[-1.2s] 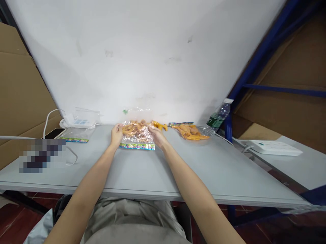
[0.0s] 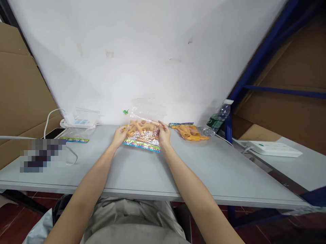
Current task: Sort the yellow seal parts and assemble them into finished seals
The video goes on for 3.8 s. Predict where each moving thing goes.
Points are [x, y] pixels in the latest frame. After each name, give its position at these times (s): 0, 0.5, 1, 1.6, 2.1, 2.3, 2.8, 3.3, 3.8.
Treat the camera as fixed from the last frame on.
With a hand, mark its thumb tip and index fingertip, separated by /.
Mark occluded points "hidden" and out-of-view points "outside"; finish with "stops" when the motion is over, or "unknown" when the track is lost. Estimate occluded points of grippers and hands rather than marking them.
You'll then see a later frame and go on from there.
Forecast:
clear plastic bag with colorful strip: [144, 131] [150, 126] [138, 116] [83, 122] [81, 127] [80, 128] [78, 124] [74, 133] [76, 134]
left hand: [131, 125]/[129, 130] [137, 136]/[138, 126] [132, 129]/[142, 123] [82, 134]/[88, 126] unknown
right hand: [158, 123]/[157, 120] [164, 122]/[161, 120] [161, 122]/[161, 119] [153, 132]/[152, 129] [153, 133]/[152, 130] [153, 133]/[152, 130] [154, 133]/[152, 131] [182, 129]/[178, 132] [187, 136]/[181, 132]

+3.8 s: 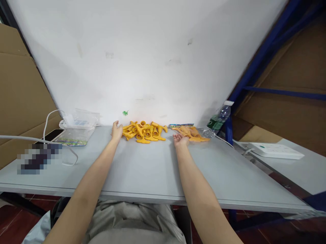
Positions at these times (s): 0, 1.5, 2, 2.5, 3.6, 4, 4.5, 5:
clear plastic bag with colorful strip: [190, 134] [140, 125] [139, 126] [141, 123] [145, 95] [145, 120] [144, 127] [141, 132]
left hand: [121, 125]/[119, 120] [135, 127]/[133, 125] [136, 128]/[133, 126] [134, 118]/[137, 126] [126, 89]/[127, 90] [130, 124]/[131, 125] [131, 131]/[131, 129] [131, 128]/[130, 133]
right hand: [187, 138]/[181, 133] [154, 124]/[151, 126] [145, 130]/[145, 128] [147, 126]/[151, 124] [166, 99]/[170, 91] [156, 119]/[153, 123] unknown

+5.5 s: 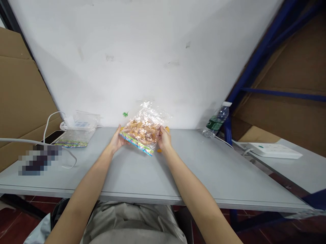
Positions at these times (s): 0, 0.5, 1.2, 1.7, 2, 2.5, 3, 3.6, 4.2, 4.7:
clear plastic bag with colorful strip: [144, 129] [144, 120] [148, 126] [125, 110] [89, 113] [81, 130] [80, 128] [79, 130] [75, 136] [75, 136]
left hand: [123, 124]/[132, 131] [140, 139]/[140, 144] [130, 138]/[137, 125] [117, 125]/[126, 117] [85, 127]/[93, 117] [81, 142]/[81, 137] [91, 137]/[86, 130] [93, 138]/[86, 130] [113, 121]/[113, 117] [138, 132]/[138, 128]
right hand: [159, 124]/[160, 128] [158, 126]/[158, 127] [162, 126]/[161, 127] [162, 125]/[159, 126] [152, 128]/[151, 129] [150, 130]/[150, 130] [150, 130]/[151, 130] [149, 137]/[156, 137] [157, 135]/[156, 133] [140, 126]/[141, 125]

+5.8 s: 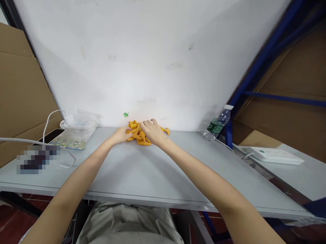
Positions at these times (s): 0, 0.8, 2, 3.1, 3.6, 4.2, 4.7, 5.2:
yellow seal insert with twisted metal wire: [132, 132] [121, 133] [110, 131] [101, 129] stops
yellow cone-shaped seal body: [140, 129] [137, 129] [177, 136] [177, 135] [177, 135] [175, 132] [172, 130] [172, 129]
left hand: [132, 134]/[133, 133] [122, 137]/[119, 139] [112, 136]/[112, 132] [101, 135]/[102, 132] [121, 127]/[125, 125] [124, 127]/[125, 124] [118, 134]/[118, 130] [118, 135]/[118, 132]
right hand: [146, 127]/[141, 129] [139, 131]/[138, 131] [174, 138]/[176, 136] [174, 137]/[175, 136] [173, 138]/[175, 137] [172, 134]/[174, 133] [174, 131]/[177, 128] [165, 134]/[162, 131]

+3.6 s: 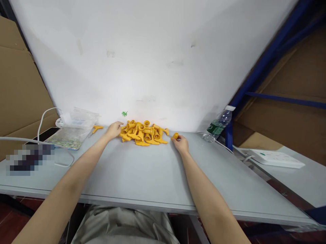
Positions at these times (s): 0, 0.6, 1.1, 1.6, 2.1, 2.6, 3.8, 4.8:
yellow cone-shaped seal body: [176, 136] [174, 133] [172, 131] stops
yellow seal insert with twisted metal wire: hidden hidden hidden hidden hidden [159, 119] [128, 132] [127, 136]
yellow cone-shaped seal body: hidden hidden hidden hidden [159, 129] [154, 111] [141, 131] [141, 133]
left hand: [119, 127]/[123, 124] [122, 127]/[123, 124] [115, 133]/[116, 129] [116, 134]/[116, 131] [115, 134]/[116, 131] [116, 134]/[116, 131] [128, 134]/[129, 128] [129, 137]/[129, 135]
right hand: [173, 138]/[174, 137] [172, 134]/[173, 134] [173, 132]/[176, 128] [164, 134]/[161, 131] [164, 131]/[162, 129] [158, 120]/[157, 118] [144, 128]/[143, 129] [144, 135]/[141, 132]

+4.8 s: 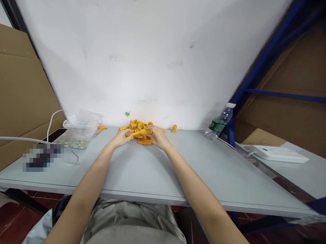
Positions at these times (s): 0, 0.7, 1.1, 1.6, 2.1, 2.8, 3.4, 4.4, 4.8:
yellow seal insert with twisted metal wire: [131, 135] [110, 127] [107, 127] [107, 126] [106, 124] [104, 127] stops
yellow cone-shaped seal body: [144, 132] [180, 130] [180, 134] [181, 130] [177, 129] [172, 127] [177, 129] stops
yellow two-piece seal: hidden hidden hidden hidden hidden hidden [163, 130] [141, 131] [137, 134]
left hand: [133, 136]/[133, 134] [114, 129]/[113, 130] [113, 130]/[109, 126] [108, 128]/[110, 127] [111, 132]/[112, 127] [105, 136]/[105, 130] [105, 135]/[105, 130] [131, 131]/[135, 125] [135, 137]/[135, 131]
right hand: [147, 134]/[144, 131] [178, 133]/[181, 131] [177, 136]/[179, 135] [179, 132]/[181, 133] [176, 132]/[176, 132] [170, 130]/[172, 129] [163, 132]/[168, 127] [143, 135]/[142, 132] [149, 133]/[145, 133]

